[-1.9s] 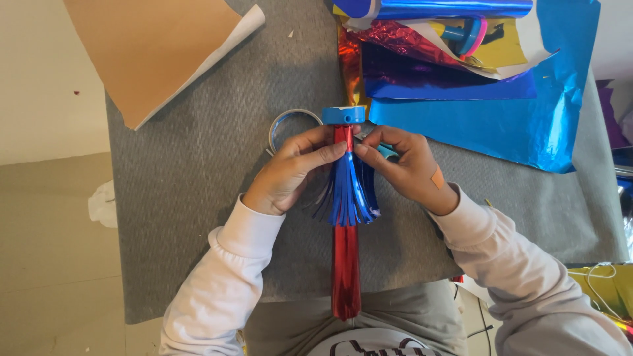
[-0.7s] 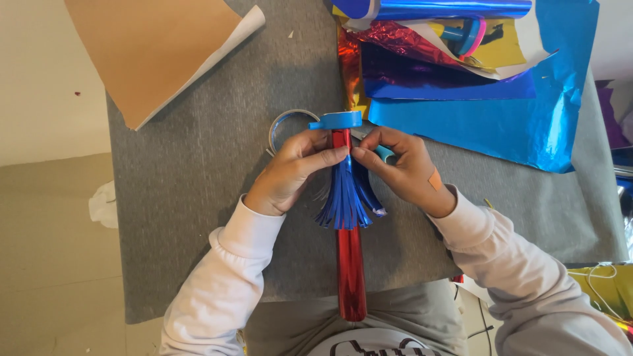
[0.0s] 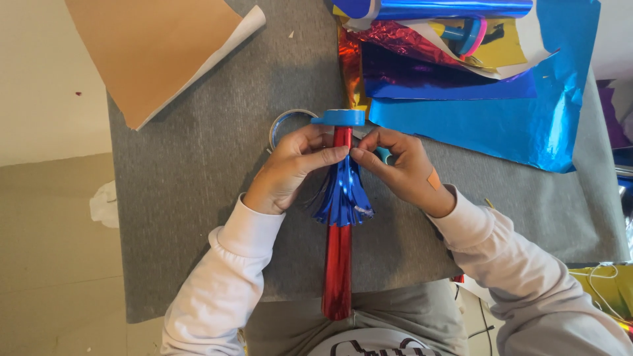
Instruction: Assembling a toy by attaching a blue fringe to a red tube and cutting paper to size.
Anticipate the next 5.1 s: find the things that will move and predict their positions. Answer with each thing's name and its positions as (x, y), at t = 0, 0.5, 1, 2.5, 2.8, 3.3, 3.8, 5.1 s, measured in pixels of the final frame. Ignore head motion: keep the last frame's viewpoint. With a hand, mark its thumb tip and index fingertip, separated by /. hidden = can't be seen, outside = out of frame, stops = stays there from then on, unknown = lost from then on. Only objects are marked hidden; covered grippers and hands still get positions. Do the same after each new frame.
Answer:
red foil toy horn with blue fringe: (340, 211) (339, 211) (339, 210) (329, 205) (328, 203) (336, 213) (351, 233) (331, 212)
small piece of clear tape: (364, 211) (357, 213) (348, 212) (336, 202) (363, 164) (406, 106) hidden hidden
left hand: (350, 152)/(347, 127) (353, 156)/(349, 127) (349, 155)/(334, 114) (343, 143)/(313, 103) (338, 140)/(309, 103) (356, 155)/(325, 110) (369, 175)/(350, 124) (345, 159)/(350, 109)
right hand: (354, 153)/(357, 156) (353, 152)/(356, 156) (355, 152)/(357, 155) (330, 209)/(335, 194) (327, 222)/(330, 218) (414, 100)/(409, 108) (341, 182)/(333, 176) (358, 76)/(369, 76)

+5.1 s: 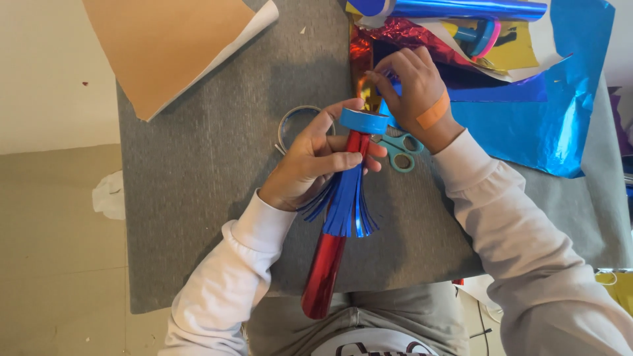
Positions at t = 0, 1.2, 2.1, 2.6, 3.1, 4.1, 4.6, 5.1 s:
red foil toy horn with blue fringe: (340, 210) (324, 247) (330, 197) (339, 238) (339, 244) (350, 192) (354, 194) (356, 194)
small piece of clear tape: hidden (399, 91) hidden hidden hidden (371, 133) hidden hidden
left hand: (357, 156)/(363, 107) (356, 161)/(354, 104) (355, 142)/(340, 92) (384, 176)/(370, 160) (384, 183)/(377, 152) (350, 134)/(332, 84) (356, 137)/(337, 87) (342, 130)/(338, 86)
right hand: (370, 74)/(381, 74) (400, 92)/(414, 89) (365, 145)/(364, 137) (364, 161)/(350, 151) (347, 167)/(351, 166) (377, 143)/(387, 133) (359, 153)/(398, 107) (357, 153)/(392, 107)

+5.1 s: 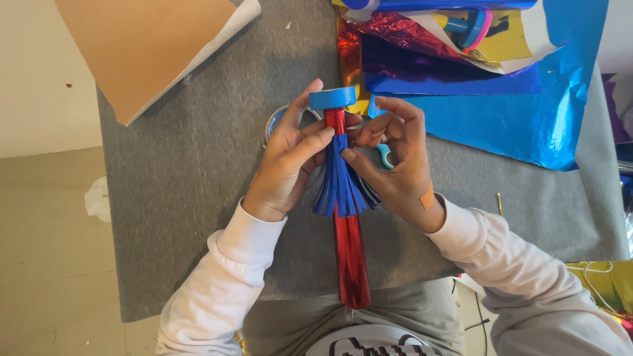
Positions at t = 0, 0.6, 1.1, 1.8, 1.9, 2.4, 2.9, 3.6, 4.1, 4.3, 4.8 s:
red foil toy horn with blue fringe: (344, 196) (346, 195) (345, 195) (347, 194) (348, 194) (354, 194) (354, 194) (355, 200) stops
left hand: (328, 131)/(323, 85) (339, 138)/(318, 82) (336, 135)/(310, 79) (339, 135)/(313, 80) (340, 135)/(315, 81) (345, 137)/(317, 82) (345, 137)/(319, 85) (348, 145)/(334, 82) (346, 150)/(340, 85) (347, 151)/(344, 86) (348, 154)/(349, 88)
right hand: (345, 153)/(378, 105) (356, 151)/(380, 105) (370, 126)/(365, 125) (357, 138)/(368, 139) (357, 138)/(367, 137) (360, 134)/(363, 135) (358, 134)/(354, 135) (357, 146)/(342, 129) (359, 146)/(334, 139) (358, 145)/(335, 139) (363, 140)/(335, 138)

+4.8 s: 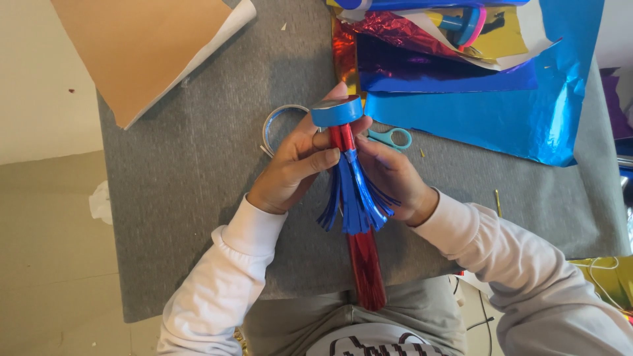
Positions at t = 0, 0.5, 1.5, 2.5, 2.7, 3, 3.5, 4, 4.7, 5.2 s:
red foil toy horn with blue fringe: (355, 202) (356, 200) (341, 69) (317, 63) (312, 58) (311, 68) (305, 69) (317, 72) (318, 70) (311, 66)
left hand: (342, 154)/(343, 89) (343, 151)/(337, 83) (231, 78)/(235, 78) (220, 75)/(211, 63) (222, 79)/(208, 58) (222, 78)/(214, 73) (217, 80)/(205, 69) (217, 85)/(202, 80) (240, 94)/(218, 75) (219, 77)/(209, 76)
right hand: (360, 140)/(331, 138) (349, 136)/(332, 120) (427, 60)/(432, 46) (399, 61)/(408, 64) (403, 57)/(401, 63) (395, 66)/(406, 66) (392, 69)/(396, 61) (402, 59)/(412, 70) (403, 57)/(417, 73) (393, 69)/(407, 64)

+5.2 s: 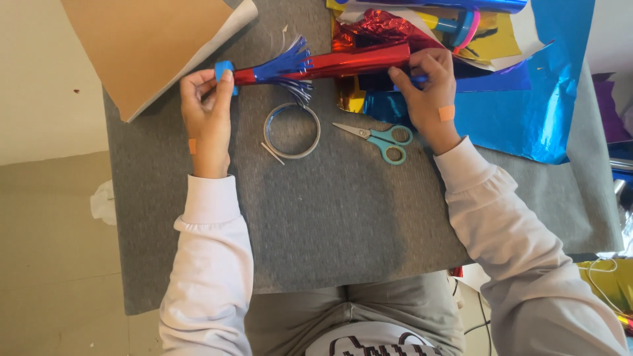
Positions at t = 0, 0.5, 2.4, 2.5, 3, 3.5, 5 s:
curled royal blue foil sheet with white backing: (438, 3) (438, 3) (449, 10) (395, 101) (383, 170) (400, 193) (366, 199)
left hand: (225, 75)/(215, 75) (217, 87)/(217, 76) (244, 88)/(244, 92) (232, 115)/(252, 108) (336, 230)/(297, 170) (317, 189)/(331, 176) (283, 227)/(277, 230)
right hand: (392, 70)/(405, 64) (388, 69)/(401, 70) (498, 80)/(496, 30) (463, 168)/(449, 126) (408, 226)/(402, 207) (486, 155)/(496, 121) (448, 207)/(463, 215)

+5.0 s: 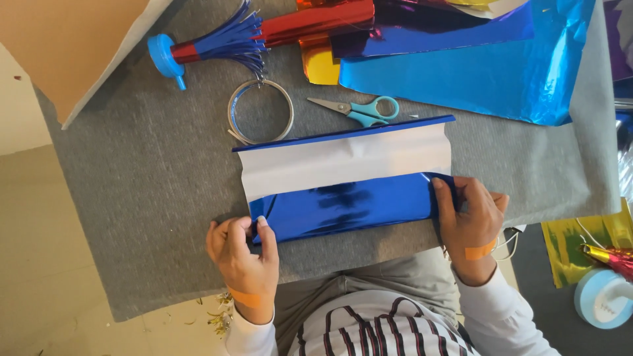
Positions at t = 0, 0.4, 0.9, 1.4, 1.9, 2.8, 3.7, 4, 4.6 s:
left hand: (258, 222)/(253, 225) (256, 216)/(253, 222) (261, 212)/(244, 214) (261, 213)/(239, 210) (264, 214)/(236, 211) (261, 217)/(260, 206) (261, 216)/(228, 204) stops
right hand: (434, 182)/(451, 188) (426, 171)/(449, 190) (423, 169)/(461, 177) (423, 168)/(465, 180) (422, 169)/(467, 178) (429, 191)/(445, 187) (429, 188)/(457, 188) stops

